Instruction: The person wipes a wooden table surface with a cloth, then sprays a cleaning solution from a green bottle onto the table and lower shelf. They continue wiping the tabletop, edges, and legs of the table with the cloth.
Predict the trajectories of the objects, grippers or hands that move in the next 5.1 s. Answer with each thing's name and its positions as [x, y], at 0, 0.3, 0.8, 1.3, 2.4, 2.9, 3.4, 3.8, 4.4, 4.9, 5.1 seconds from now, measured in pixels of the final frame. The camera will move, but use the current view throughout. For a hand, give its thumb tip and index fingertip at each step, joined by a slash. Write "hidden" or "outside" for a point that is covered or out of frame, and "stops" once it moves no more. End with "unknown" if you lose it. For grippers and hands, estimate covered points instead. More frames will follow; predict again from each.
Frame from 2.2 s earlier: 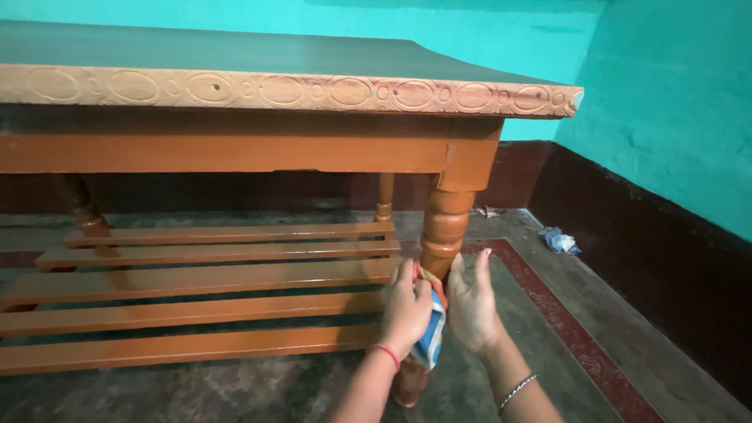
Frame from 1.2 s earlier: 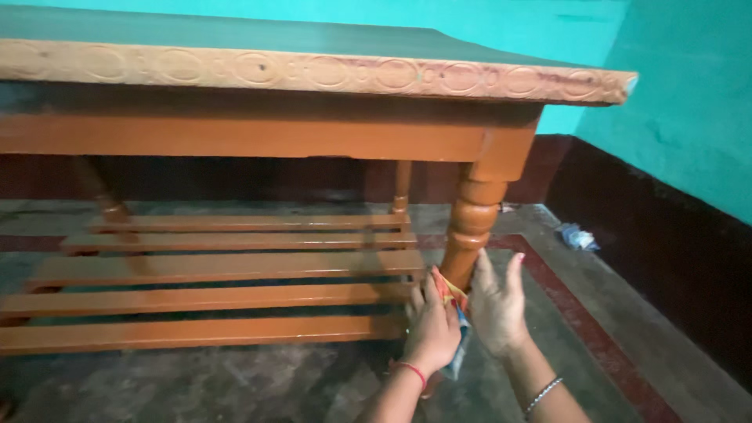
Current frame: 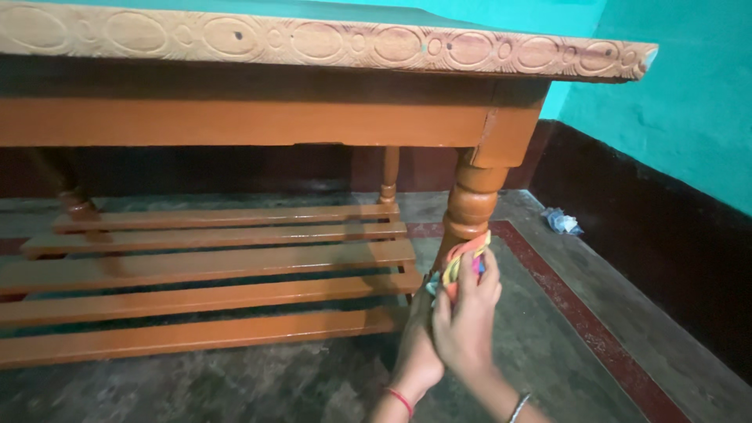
multicolored striped cloth: [462, 262] [468, 261] [465, 310] [460, 285] [460, 295] [470, 323] [476, 280] [456, 337] [425, 330] [443, 289] [440, 304]
left hand: [458, 317]/[447, 284] [449, 323]/[445, 291] [450, 327]/[437, 279] [439, 298]/[427, 274] [422, 301]/[431, 287] [431, 298]/[424, 281] [430, 300]/[426, 281] [436, 301]/[425, 279] [412, 309]/[389, 296] [428, 237]/[433, 226] [424, 261]/[427, 247]
right hand: [446, 290]/[471, 247] [453, 276]/[494, 232] [465, 306]/[476, 275] [486, 252]/[469, 248] [441, 305]/[483, 280] [485, 302]/[502, 287] [502, 229]/[469, 232] [476, 288]/[454, 298] [502, 300]/[476, 282] [494, 296]/[456, 274] [493, 297]/[457, 273]

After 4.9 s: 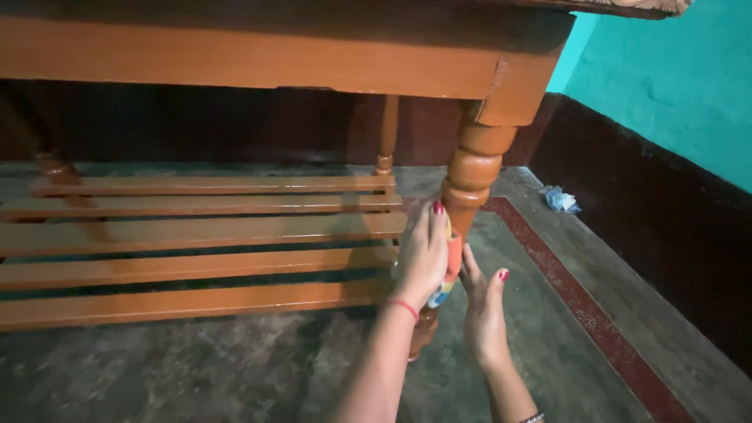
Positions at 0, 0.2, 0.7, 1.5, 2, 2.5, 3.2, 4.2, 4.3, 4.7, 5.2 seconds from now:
multicolored striped cloth: [450, 261] [445, 276] [441, 319] [424, 305] [416, 329] [416, 306] [475, 335] [453, 324] [456, 324] [443, 333] [461, 329]
left hand: [438, 205]/[443, 195] [431, 230]/[434, 217] [423, 287]/[421, 263] [418, 293]/[406, 290] [450, 321]/[435, 287] [443, 307]/[420, 287] [453, 315]/[450, 310] [416, 337]/[418, 292] [414, 334]/[420, 293] [424, 337]/[424, 298] [418, 343]/[425, 295]
right hand: [503, 270]/[462, 247] [502, 271]/[464, 246] [503, 273]/[474, 246] [494, 281]/[471, 248] [486, 287]/[471, 254] [506, 288]/[467, 253] [501, 332]/[495, 316] [460, 282]/[444, 281] [459, 282]/[440, 281] [454, 323]/[465, 304] [446, 337]/[484, 319]

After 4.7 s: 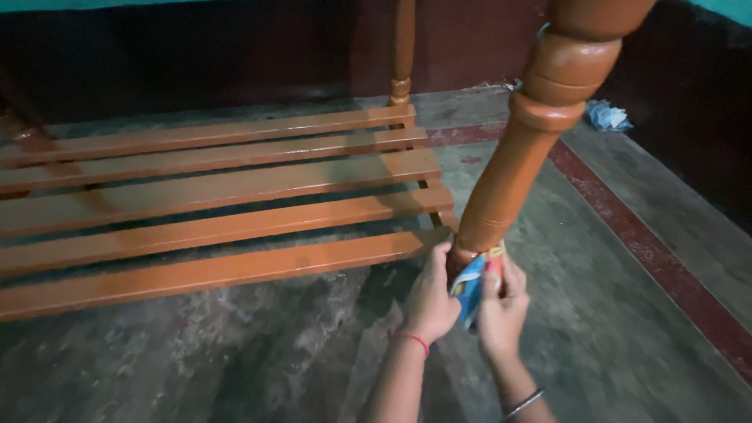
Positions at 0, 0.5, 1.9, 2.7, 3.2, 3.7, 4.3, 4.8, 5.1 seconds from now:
multicolored striped cloth: [475, 282] [498, 276] [457, 293] [505, 305] [466, 295] [468, 297] [465, 321] [453, 283] [434, 297]
left hand: [454, 287]/[453, 244] [448, 294]/[454, 240] [443, 311]/[446, 257] [436, 310]/[433, 263] [453, 308]/[446, 276] [442, 318]/[448, 276] [468, 341]/[456, 291] [457, 307]/[468, 277] [463, 323]/[464, 302]
right hand: [488, 270]/[500, 249] [480, 286]/[525, 263] [454, 313]/[453, 280] [510, 279]/[516, 263] [483, 253]/[469, 241] [491, 271]/[473, 261] [480, 319]/[460, 307] [518, 260]/[476, 243] [477, 282]/[473, 253]

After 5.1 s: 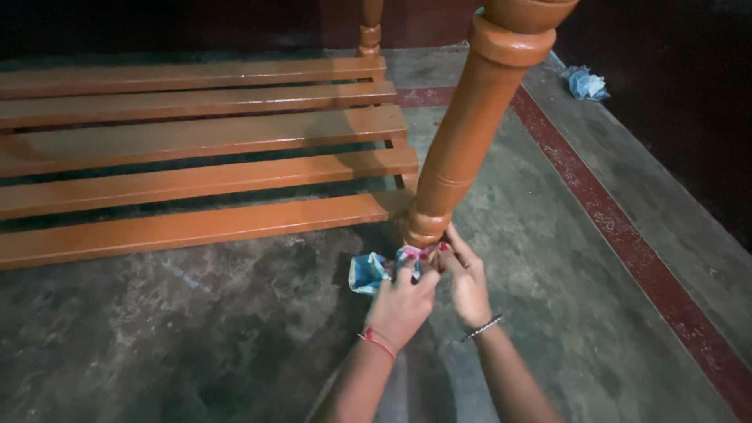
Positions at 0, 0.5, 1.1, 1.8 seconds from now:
multicolored striped cloth: [399, 263] [400, 283] [383, 272] [412, 304]
left hand: [427, 288]/[429, 268] [404, 307]/[427, 281] [384, 277]/[366, 247] [401, 273]/[397, 254]
right hand: [443, 249]/[441, 219] [463, 246]/[447, 219] [424, 248]/[430, 219] [423, 248]/[445, 230]

